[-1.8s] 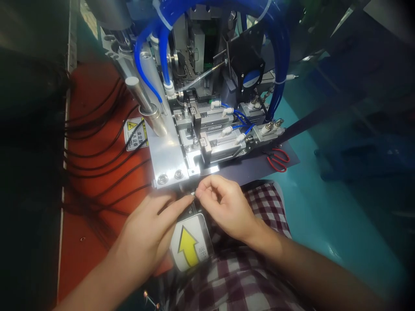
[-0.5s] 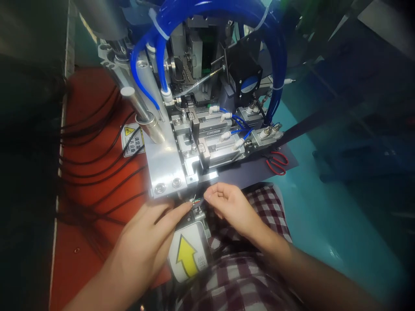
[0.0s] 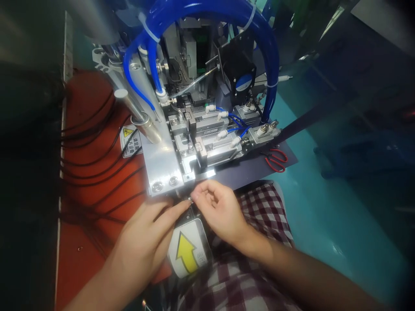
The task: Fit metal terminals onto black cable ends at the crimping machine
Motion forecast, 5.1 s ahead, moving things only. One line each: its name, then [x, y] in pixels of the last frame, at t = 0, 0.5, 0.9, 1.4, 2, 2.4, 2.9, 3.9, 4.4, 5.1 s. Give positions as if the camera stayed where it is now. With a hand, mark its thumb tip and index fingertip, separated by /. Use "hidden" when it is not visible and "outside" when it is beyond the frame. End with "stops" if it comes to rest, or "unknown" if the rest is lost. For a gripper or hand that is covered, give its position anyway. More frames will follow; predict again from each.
left hand: [171, 221]/[187, 205] [170, 222]/[186, 206] [171, 221]/[188, 204] [165, 224]/[189, 203] [170, 220]/[184, 205] [168, 223]/[181, 207] [163, 222]/[182, 207] [162, 220]/[180, 207] [160, 219]/[179, 207] [158, 220]/[178, 207]
right hand: [192, 194]/[195, 201] [192, 192]/[198, 200] [192, 191]/[198, 202] [193, 191]/[198, 199] [195, 187]/[202, 202] [195, 190]/[201, 206] [199, 190]/[202, 200] [195, 191]/[199, 204] [202, 189]/[205, 204] [203, 183]/[197, 203]

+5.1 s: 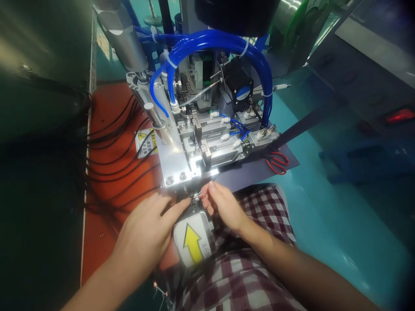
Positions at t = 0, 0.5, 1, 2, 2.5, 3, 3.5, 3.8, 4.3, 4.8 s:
black cable with stripped wire ends: [194, 198] [193, 198] [194, 196] [158, 219] [159, 219] [154, 216] [149, 193] [148, 193] [132, 198] [132, 198]
black cable with stripped wire ends: hidden hidden hidden [141, 268] [141, 268] [141, 268] [141, 268] [141, 268] [134, 257] [137, 267]
left hand: [168, 211]/[185, 201] [169, 212]/[186, 202] [166, 212]/[186, 202] [143, 219]/[144, 211] [132, 227]/[148, 216] [149, 224]/[145, 213] [144, 204]/[140, 192] [145, 205]/[139, 192] [104, 230]/[126, 207] [104, 283]/[110, 292]
right hand: [208, 180]/[202, 198] [200, 186]/[205, 200] [198, 192]/[204, 198] [196, 191]/[205, 199] [210, 192]/[212, 201] [245, 218]/[243, 218] [256, 219]/[253, 224] [238, 251]/[234, 252] [165, 274]/[159, 289] [198, 238]/[187, 251]

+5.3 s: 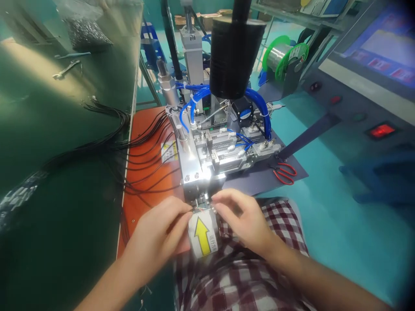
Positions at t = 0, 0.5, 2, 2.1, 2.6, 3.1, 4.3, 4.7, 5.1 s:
black cable with stripped wire ends: [193, 210] [199, 207] [196, 207] [196, 208] [197, 209] [199, 209] [198, 220] [197, 220] [199, 217]
left hand: [190, 216]/[193, 218] [198, 212]/[199, 215] [199, 204]/[194, 210] [200, 204]/[194, 210] [200, 206]/[195, 209] [200, 210]/[196, 210] [197, 218]/[200, 220] [196, 221]/[197, 222] [199, 216]/[199, 219]
right hand: [215, 207]/[210, 205] [205, 206]/[205, 209] [202, 208]/[203, 209] [203, 207]/[203, 210] [202, 204]/[203, 210] [206, 205]/[206, 209] [203, 218]/[207, 222] [201, 213]/[206, 218] [202, 206]/[205, 211]

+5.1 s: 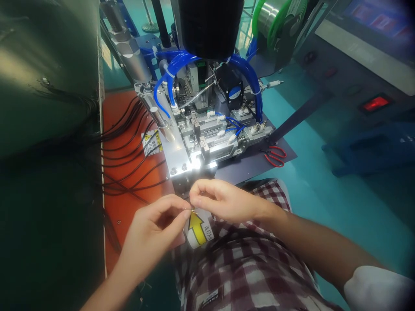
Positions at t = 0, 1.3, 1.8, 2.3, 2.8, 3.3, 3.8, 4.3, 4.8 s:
black cable with stripped wire ends: [191, 211] [190, 196] [191, 193] [194, 191] [195, 188] stops
left hand: [190, 211]/[190, 214] [193, 197]/[189, 200] [194, 194]/[190, 197] [195, 193]/[192, 193] [188, 197]/[195, 195] [184, 198]/[194, 192] stops
right hand: [192, 200]/[196, 206] [191, 199]/[195, 201] [193, 197]/[198, 200] [196, 189]/[203, 198] [200, 185]/[208, 192] [199, 183]/[206, 191] [199, 184]/[207, 190] [200, 185]/[206, 191] [200, 188]/[206, 190]

